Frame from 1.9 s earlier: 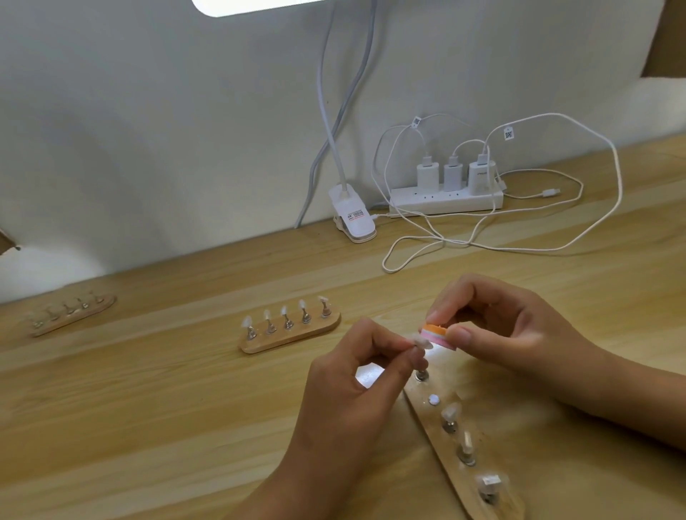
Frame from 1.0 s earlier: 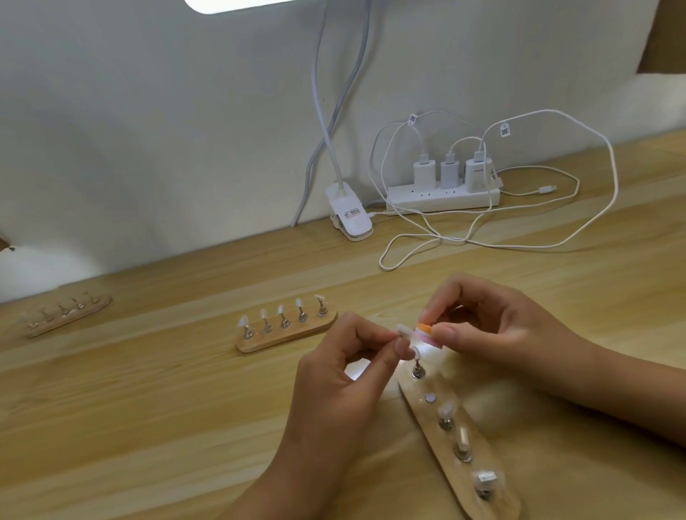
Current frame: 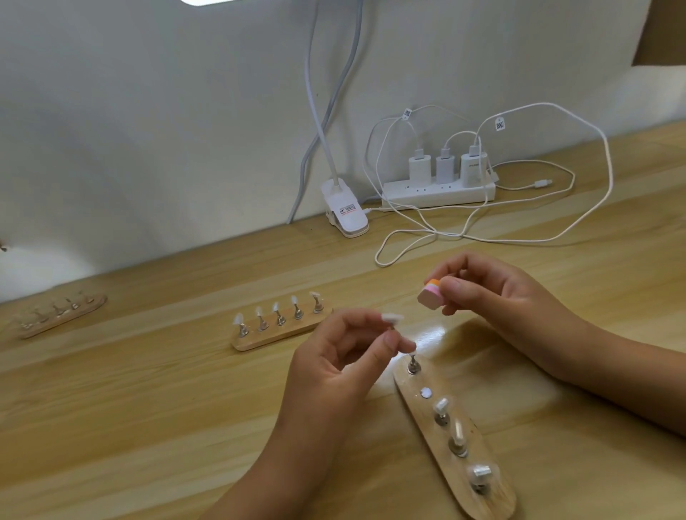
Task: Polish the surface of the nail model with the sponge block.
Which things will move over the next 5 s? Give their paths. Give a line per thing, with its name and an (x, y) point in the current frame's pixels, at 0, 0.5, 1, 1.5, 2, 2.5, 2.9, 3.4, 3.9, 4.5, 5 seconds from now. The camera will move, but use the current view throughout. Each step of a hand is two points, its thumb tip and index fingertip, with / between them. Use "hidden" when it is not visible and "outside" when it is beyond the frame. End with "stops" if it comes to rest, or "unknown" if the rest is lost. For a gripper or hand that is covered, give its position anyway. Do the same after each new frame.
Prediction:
pink and orange sponge block: (432, 295) (435, 286) (437, 285) (436, 288) (446, 272) (420, 336) (418, 322) (415, 332) (416, 343) (418, 323) (565, 487)
nail model on metal stand: (391, 321) (438, 374) (428, 390) stops
nail model on metal stand: (442, 412) (442, 412) (446, 414) (441, 412) (395, 334) hidden hidden hidden hidden (407, 339) (397, 329)
left hand: (404, 342)/(397, 323) (442, 389)/(436, 367) (436, 405)/(430, 406) (449, 419)/(426, 417) (409, 354)/(412, 340) (415, 352)/(409, 347) (409, 348)/(407, 347) (414, 353)/(409, 354) (417, 360)/(411, 353) (411, 355)/(412, 357) (403, 342)/(402, 336)
right hand: (443, 288)/(429, 288) (440, 279)/(431, 283) (447, 275)/(430, 278) (443, 278)/(429, 280) (456, 250)/(427, 265) (424, 346)/(413, 310) (425, 334)/(414, 308) (419, 348)/(410, 318) (415, 351)/(411, 320) (417, 342)/(415, 312) (437, 285)/(423, 299)

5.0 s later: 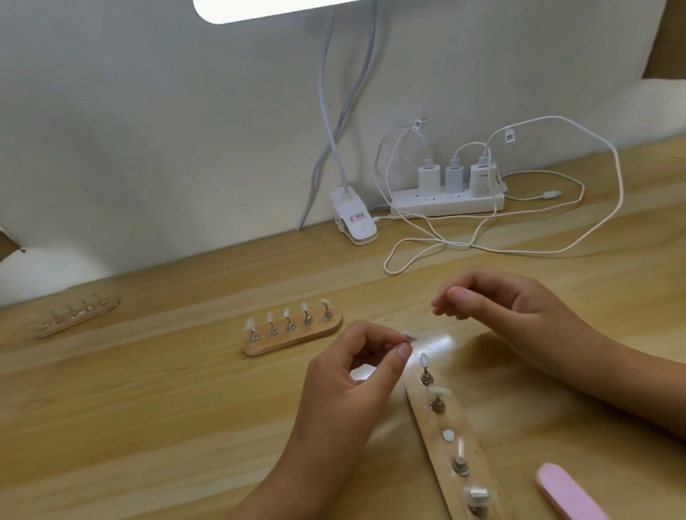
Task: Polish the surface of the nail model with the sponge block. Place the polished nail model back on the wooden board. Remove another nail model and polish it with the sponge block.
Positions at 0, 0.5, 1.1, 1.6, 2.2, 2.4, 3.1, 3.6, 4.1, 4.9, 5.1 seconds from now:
pink and orange sponge block: (571, 494) (571, 494) (532, 404) (506, 347) (457, 308) (454, 310) (407, 332) (407, 330) (409, 334) (412, 339) (411, 340)
nail model on metal stand: (408, 339) (386, 322) (388, 327) (388, 325) (388, 329) (390, 330) hidden hidden hidden hidden hidden
left hand: (414, 351)/(412, 345) (390, 332)/(394, 331) (387, 345)/(394, 340) (387, 344)/(397, 342) (395, 351)/(401, 350) (397, 347)/(399, 336) (404, 345)/(404, 344) (407, 344)/(405, 345) unknown
right hand: (447, 295)/(433, 309) outside/(515, 501) (551, 481)/(498, 453) (508, 350)/(498, 333) (451, 331)/(458, 312) (443, 321)/(450, 309) (406, 354)/(407, 322) (408, 351)/(408, 319) unknown

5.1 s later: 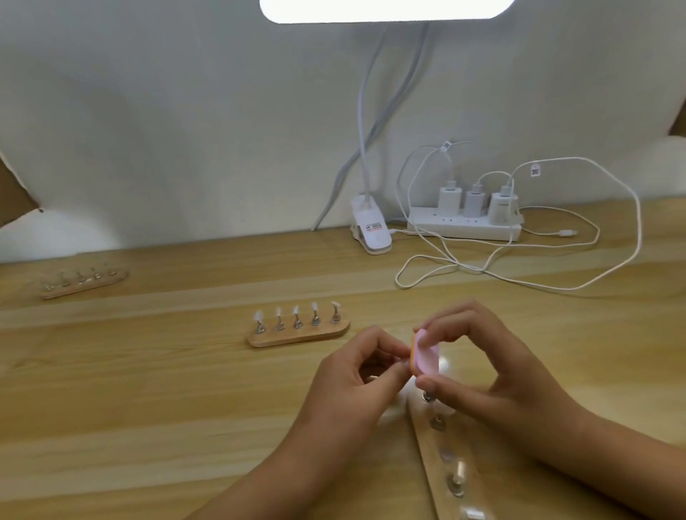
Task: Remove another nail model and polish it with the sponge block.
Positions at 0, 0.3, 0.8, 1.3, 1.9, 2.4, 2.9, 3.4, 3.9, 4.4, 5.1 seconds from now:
pink and orange sponge block: (424, 354) (424, 344) (422, 348) (424, 354) (426, 342) (426, 347) (428, 348) (430, 344) (430, 331) (432, 339) (422, 354)
right hand: (419, 370)/(422, 340) (419, 365)/(421, 336) (418, 370)/(419, 337) (420, 368)/(419, 335) (420, 359)/(424, 332) (423, 359)/(424, 335) (426, 358)/(419, 327) (427, 346)/(431, 337) (419, 357)/(435, 324) (429, 363)/(427, 328) (423, 375)/(419, 340)

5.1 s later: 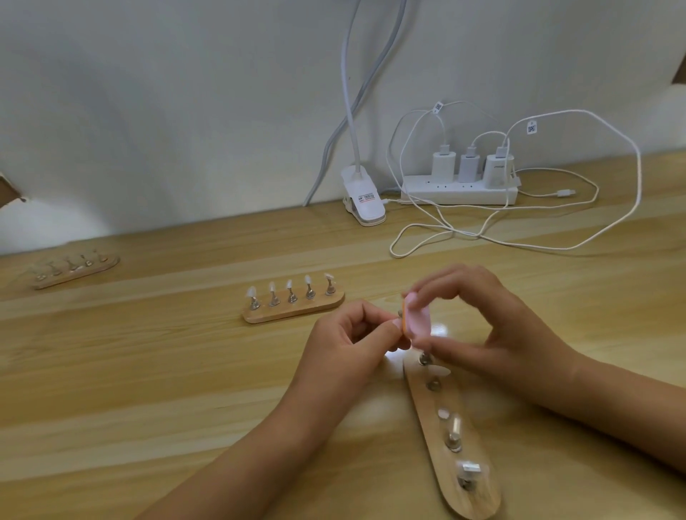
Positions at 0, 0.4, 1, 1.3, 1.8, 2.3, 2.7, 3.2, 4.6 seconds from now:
pink and orange sponge block: (416, 317) (410, 318) (416, 300) (417, 316) (415, 317) (419, 310) (419, 308) (423, 302) (439, 291)
nail model on metal stand: (400, 314) hidden hidden hidden hidden hidden hidden (411, 312) (383, 289)
left hand: (410, 324)/(410, 331) (409, 323)/(407, 331) (407, 323)/(413, 331) (411, 324)/(415, 333) (410, 326)/(414, 334) (409, 327)/(414, 334) (410, 327)/(413, 333) (411, 318)/(417, 320) (389, 302)/(393, 297)
right hand: (417, 338)/(413, 304) (415, 338)/(407, 305) (418, 329)/(413, 294) (421, 336)/(408, 304) (417, 336)/(408, 307) (419, 332)/(413, 299) (412, 332)/(416, 307) (417, 312)/(422, 304) (436, 308)/(429, 287)

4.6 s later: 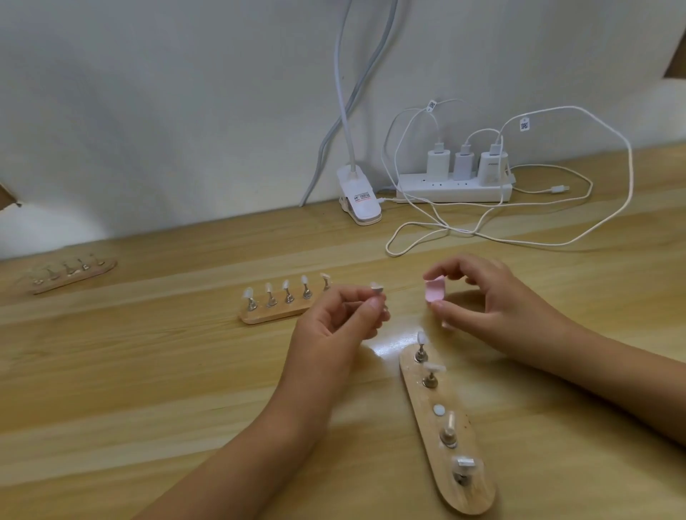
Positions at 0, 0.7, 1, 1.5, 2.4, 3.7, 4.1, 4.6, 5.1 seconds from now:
nail model on metal stand: (377, 288) (337, 275) (353, 280) (356, 281) (342, 275) (334, 278) (335, 279) (348, 274) (346, 279)
left hand: (384, 301)/(388, 297) (348, 282)/(355, 283) (363, 286)/(367, 282) (363, 288)/(370, 278) (351, 284)/(355, 279) (340, 282)/(348, 277) (341, 282)/(350, 278) (359, 283)/(364, 283) (358, 285)/(358, 286)
right hand: (431, 307)/(424, 285) (374, 291)/(359, 282) (375, 290)/(368, 283) (375, 291)/(374, 279) (376, 274)/(381, 275) (355, 282)/(345, 264) (355, 278)/(345, 262) (353, 278)/(340, 263) (351, 283)/(342, 268)

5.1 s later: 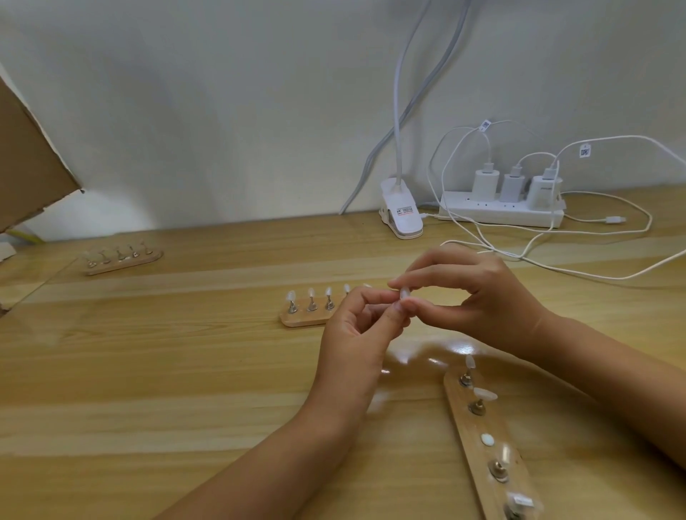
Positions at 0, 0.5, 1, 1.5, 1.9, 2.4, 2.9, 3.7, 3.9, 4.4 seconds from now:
pink and orange sponge block: hidden hidden hidden (503, 314) (502, 309) (505, 313) (505, 282) (468, 337) (475, 332) (477, 331)
nail model on metal stand: (404, 294) (403, 298) (404, 298) (501, 434) (498, 434) (481, 388) stops
nail model on metal stand: (499, 465) (499, 465) (499, 465) (499, 465) (499, 465) (479, 410) (496, 413) (475, 371) (470, 360) (458, 334)
oval wooden board: (490, 444) (490, 444) (490, 444) (490, 444) (490, 444) (472, 405) (485, 407) (489, 416) stops
left hand: (411, 301)/(411, 302) (410, 304)/(410, 305) (420, 305)/(420, 299) (492, 426)/(487, 417) (486, 434)/(491, 413) (468, 406)/(470, 402) (494, 407)/(498, 403) (459, 349)/(471, 351) (457, 350)/(472, 350) (455, 343)/(471, 345)
right hand: (403, 298)/(392, 282) (399, 299)/(390, 283) (430, 269)/(410, 246) (487, 336)/(472, 301) (498, 322)/(494, 283) (492, 328)/(495, 303) (516, 278)/(504, 280) (472, 354)/(464, 320) (475, 350)/(468, 317) (474, 350)/(475, 318)

